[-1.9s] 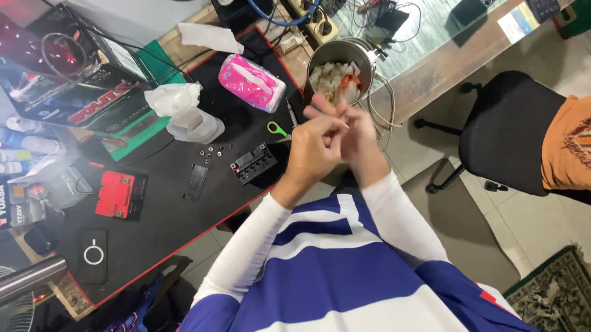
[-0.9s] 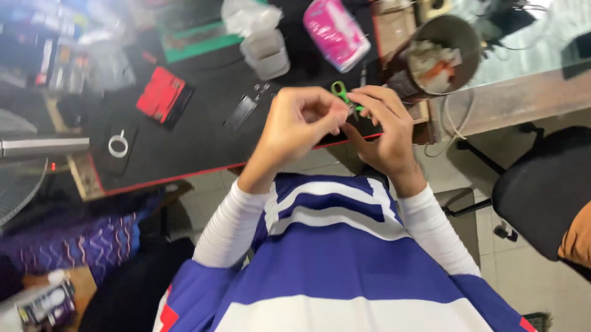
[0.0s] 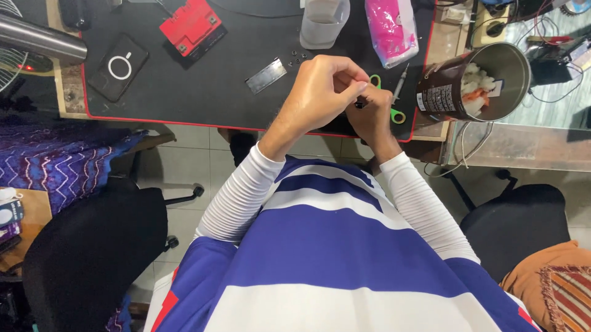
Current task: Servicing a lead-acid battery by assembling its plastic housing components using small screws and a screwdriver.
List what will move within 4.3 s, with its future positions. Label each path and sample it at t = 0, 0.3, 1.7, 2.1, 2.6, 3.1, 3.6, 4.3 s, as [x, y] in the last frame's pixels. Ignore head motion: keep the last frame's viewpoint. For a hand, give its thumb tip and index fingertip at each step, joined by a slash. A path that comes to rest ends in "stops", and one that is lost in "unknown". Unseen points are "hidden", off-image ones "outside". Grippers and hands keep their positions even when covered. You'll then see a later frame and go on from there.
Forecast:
thin translucent plastic tube: [363, 89] [359, 88] [342, 95] [341, 97] [336, 96] [337, 98] [340, 100] [348, 97]
left hand: [361, 85]/[368, 88] [356, 84]/[363, 88] [338, 94]/[339, 89] [337, 97]/[339, 99] [332, 95]/[335, 102] [336, 101]/[337, 101] [339, 105]/[339, 103] [347, 96]/[348, 104]
right hand: [350, 93]/[355, 105] [348, 95]/[355, 106] [334, 94]/[332, 100] [336, 101]/[334, 104] [334, 102]/[330, 97] [332, 109]/[330, 107] [330, 107]/[328, 109] [334, 104]/[331, 111]

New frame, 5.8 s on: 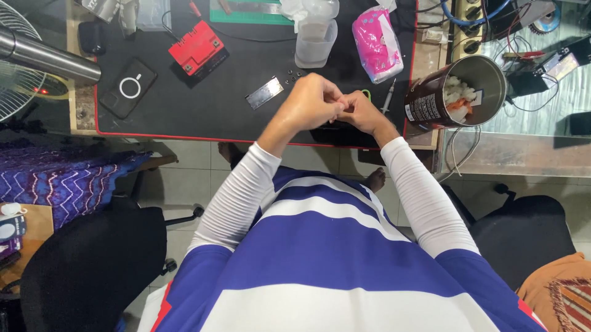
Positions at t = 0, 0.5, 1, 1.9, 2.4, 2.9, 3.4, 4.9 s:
thin translucent plastic tube: [341, 104] [333, 105] [332, 106] [322, 104] [321, 106] [320, 106] [324, 104] [331, 105]
left hand: [341, 110]/[343, 110] [331, 106]/[335, 105] [332, 109]/[334, 107] [320, 106]/[324, 104] [318, 108]/[320, 106] [316, 108]/[317, 107] [322, 108]/[323, 109] [332, 80]/[331, 108]
right hand: [327, 118]/[331, 119] [324, 114]/[321, 113] [326, 113]/[321, 112] [317, 111]/[311, 112] [316, 113]/[311, 113] [318, 115]/[310, 109] [317, 116]/[312, 111] [315, 120]/[326, 121]

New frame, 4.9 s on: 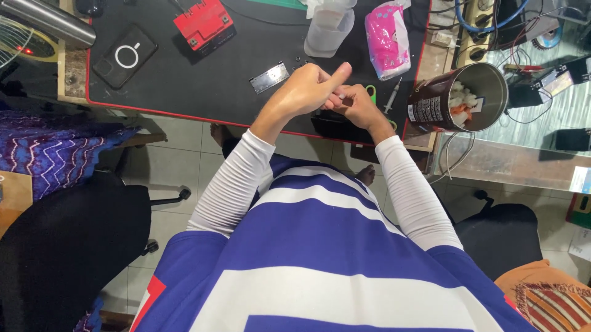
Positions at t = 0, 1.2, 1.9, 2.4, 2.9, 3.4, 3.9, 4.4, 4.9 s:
left hand: [351, 70]/[343, 99] [341, 89]/[340, 105] [337, 89]/[342, 99] [334, 92]/[341, 101] [331, 89]/[340, 101] [333, 92]/[340, 101] [327, 91]/[337, 100] [335, 95]/[345, 97] [335, 96]/[344, 94]
right hand: [323, 110]/[333, 112] [326, 102]/[329, 110] [326, 103]/[327, 106] [329, 101]/[333, 106] [323, 102]/[327, 94] [327, 104]/[333, 105] stops

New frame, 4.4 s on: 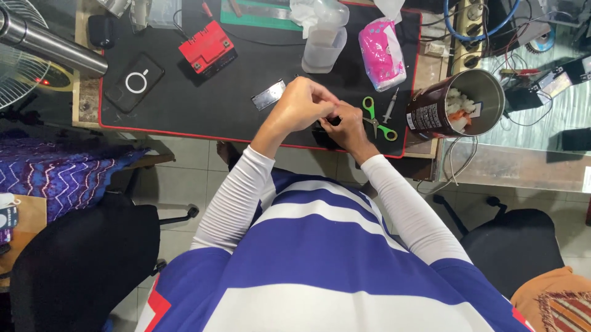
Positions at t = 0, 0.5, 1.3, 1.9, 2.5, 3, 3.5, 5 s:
thin translucent plastic tube: [333, 110] [333, 110] [331, 108] [329, 109] [333, 110] [333, 110] [325, 111] [454, 137]
left hand: [330, 109]/[340, 110] [330, 110]/[338, 108] [327, 111]/[336, 107] [325, 111]/[334, 106] [330, 112]/[338, 110] [330, 111]/[340, 109] [300, 91]/[305, 77] [436, 113]/[439, 109]
right hand: [320, 116]/[331, 123] [320, 115]/[331, 122] [321, 116]/[331, 123] [319, 116]/[329, 124] [321, 116]/[332, 123] [319, 116]/[331, 123] [318, 116]/[322, 113] [462, 158]/[445, 115]

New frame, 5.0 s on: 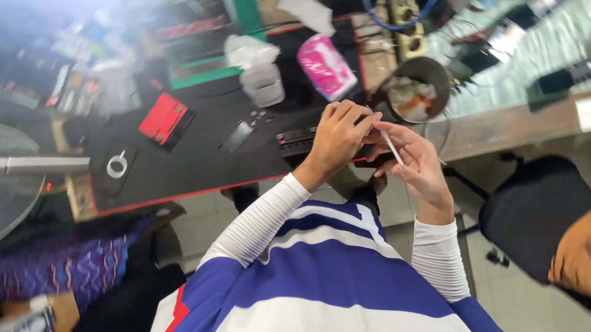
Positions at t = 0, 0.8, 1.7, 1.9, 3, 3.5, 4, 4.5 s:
thin translucent plastic tube: [391, 147] [439, 137] [433, 130] [433, 133] [295, 123] [317, 108] [317, 119] [317, 132]
left hand: [371, 126]/[372, 121] [434, 127]/[439, 117] [435, 130]/[435, 117] [427, 123]/[432, 114] [287, 122]/[286, 118] [317, 109]/[316, 100] [307, 106]/[309, 102] [262, 136]/[264, 132]
right hand: [393, 171]/[376, 127] [438, 140]/[435, 124] [430, 125]/[426, 127] [427, 129]/[432, 125] [299, 128]/[294, 122] [317, 118]/[315, 113] [319, 120]/[317, 117] [315, 132]/[317, 130]

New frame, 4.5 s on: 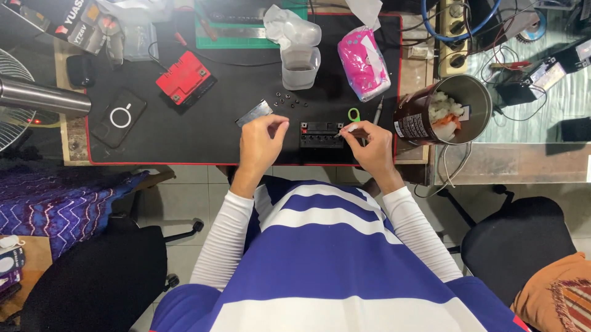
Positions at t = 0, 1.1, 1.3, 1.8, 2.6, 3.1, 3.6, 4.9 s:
left hand: [286, 124]/[288, 121] [342, 142]/[340, 132] [337, 139]/[336, 130] [352, 125]/[348, 126] [350, 131]/[347, 127] [351, 129]/[349, 128] [348, 132]/[344, 131] [346, 130]/[342, 131]
right hand: [343, 131]/[346, 130] [339, 140]/[342, 141] [338, 139]/[342, 139] [339, 135]/[346, 139] [343, 141]/[351, 141] [340, 138]/[356, 142] [340, 136]/[349, 142] [340, 139]/[347, 141]

